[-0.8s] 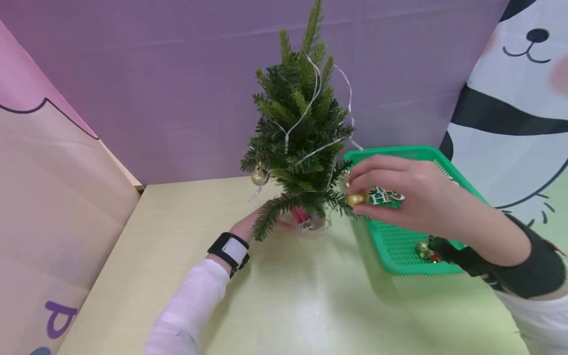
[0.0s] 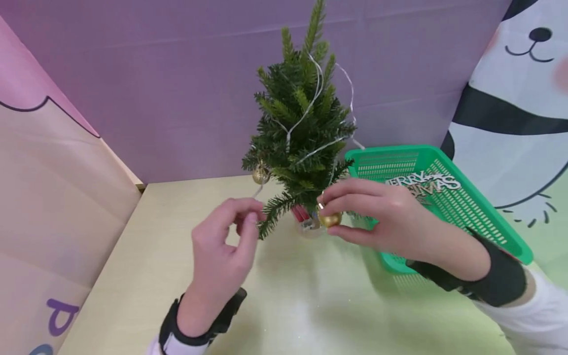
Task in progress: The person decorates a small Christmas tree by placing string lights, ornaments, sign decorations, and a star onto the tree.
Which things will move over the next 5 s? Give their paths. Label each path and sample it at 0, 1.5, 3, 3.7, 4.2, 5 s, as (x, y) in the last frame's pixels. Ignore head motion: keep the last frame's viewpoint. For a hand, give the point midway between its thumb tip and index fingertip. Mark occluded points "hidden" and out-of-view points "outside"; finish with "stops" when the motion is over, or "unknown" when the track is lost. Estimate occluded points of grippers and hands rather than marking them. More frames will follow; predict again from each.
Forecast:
shiny gold ball ornament: (330, 217) (325, 247) (324, 222) (322, 222) (320, 220) (319, 217)
left hand: (258, 208) (324, 231) (316, 214) (312, 211) (310, 206) (311, 201)
right hand: (327, 227) (323, 238) (331, 210) (328, 208) (327, 204) (327, 201)

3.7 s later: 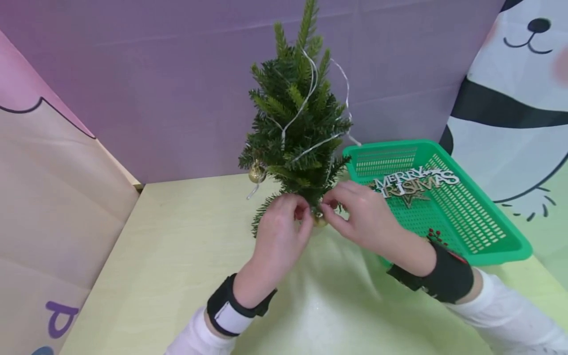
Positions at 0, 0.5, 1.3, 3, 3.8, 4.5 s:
glittery gold ball ornament: hidden hidden hidden hidden (415, 225) (375, 206)
left hand: (309, 209) (307, 204) (308, 199) (289, 223) (284, 224) (309, 225)
right hand: (325, 206) (324, 202) (324, 199) (420, 246) (416, 228) (374, 211)

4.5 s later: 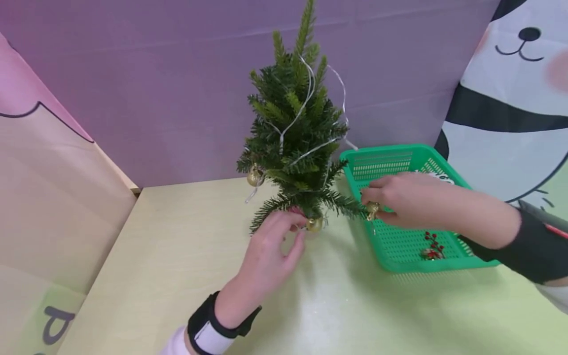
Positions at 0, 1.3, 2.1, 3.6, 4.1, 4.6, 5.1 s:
glittery gold ball ornament: (372, 208) (348, 203) hidden (325, 189) (320, 189) (315, 188) (310, 187)
left hand: (307, 227) (331, 220) (340, 191) (314, 172) (305, 173) (294, 175) (296, 178)
right hand: (371, 214) (342, 206) (339, 205) (325, 168) (321, 166) (316, 167) (317, 173)

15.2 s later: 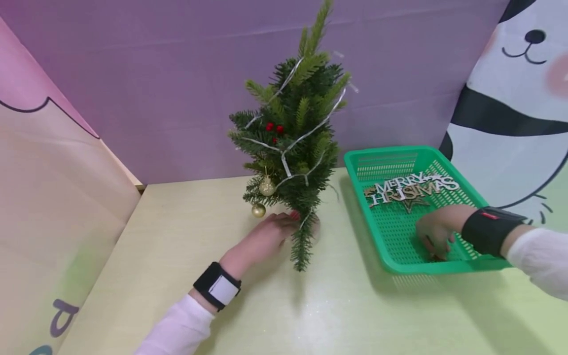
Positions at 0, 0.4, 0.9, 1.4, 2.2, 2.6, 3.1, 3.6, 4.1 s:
small red and gold bell ornament: (437, 257) (437, 257) (426, 239) (394, 205) (335, 206) (324, 199) (317, 171) (306, 155) (303, 158)
left hand: (295, 233) (289, 234) (294, 234) (317, 232) (331, 206) (315, 197) (310, 169) (298, 147) (297, 151)
right hand: (443, 256) (441, 257) (428, 231) (398, 201) (341, 210) (327, 180) (326, 166) (314, 144) (308, 148)

